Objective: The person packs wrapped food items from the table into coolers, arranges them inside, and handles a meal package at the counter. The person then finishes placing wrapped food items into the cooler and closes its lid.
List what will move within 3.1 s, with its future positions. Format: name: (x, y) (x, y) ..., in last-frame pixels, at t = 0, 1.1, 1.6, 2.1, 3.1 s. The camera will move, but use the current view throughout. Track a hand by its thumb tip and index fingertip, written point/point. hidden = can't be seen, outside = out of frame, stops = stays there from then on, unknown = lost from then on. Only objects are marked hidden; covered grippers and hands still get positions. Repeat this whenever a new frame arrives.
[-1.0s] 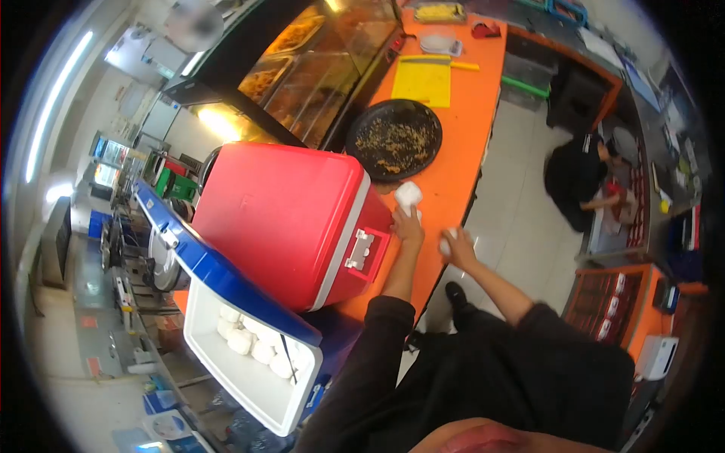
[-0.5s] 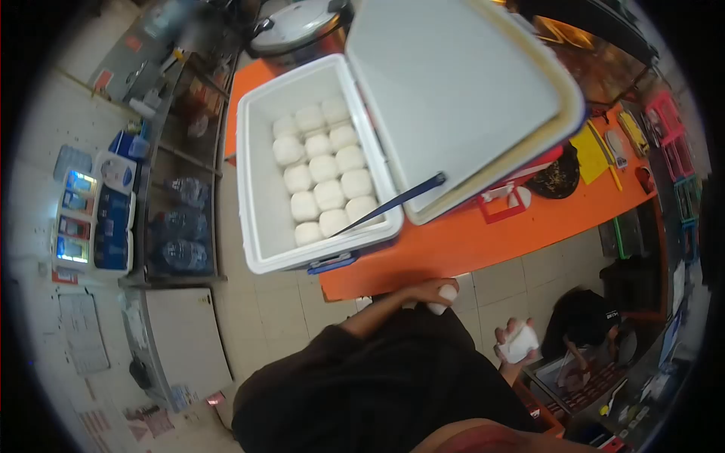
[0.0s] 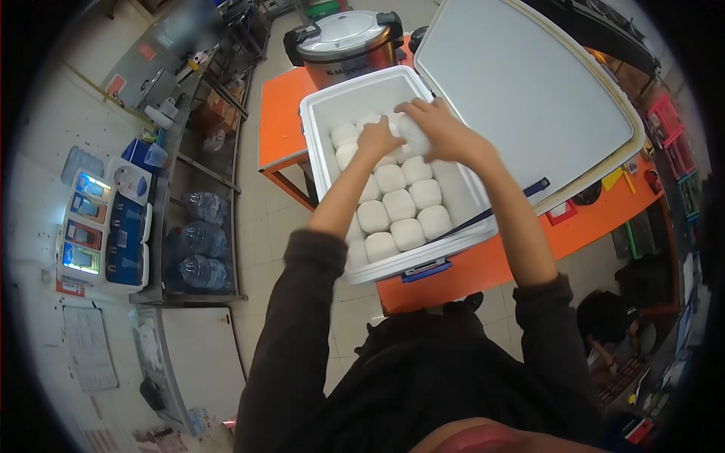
white wrapped rice ball: (391, 128) (379, 147) (566, 137) hidden hidden
white wrapped rice ball: (558, 205) (558, 205) (555, 201) (538, 309) (278, 329)
blue cooler lid with white underside: (527, 100) (527, 100) (527, 100) (541, 146) (346, 171)
left hand: (405, 141)/(385, 122) (381, 137)/(364, 123) (556, 79)/(561, 60) (628, 126)/(628, 112) (326, 249)/(334, 238)
right hand: (432, 160)/(402, 111) (511, 301)/(501, 297) (554, 207)/(557, 197) (551, 317)/(514, 295) (277, 332)/(275, 326)

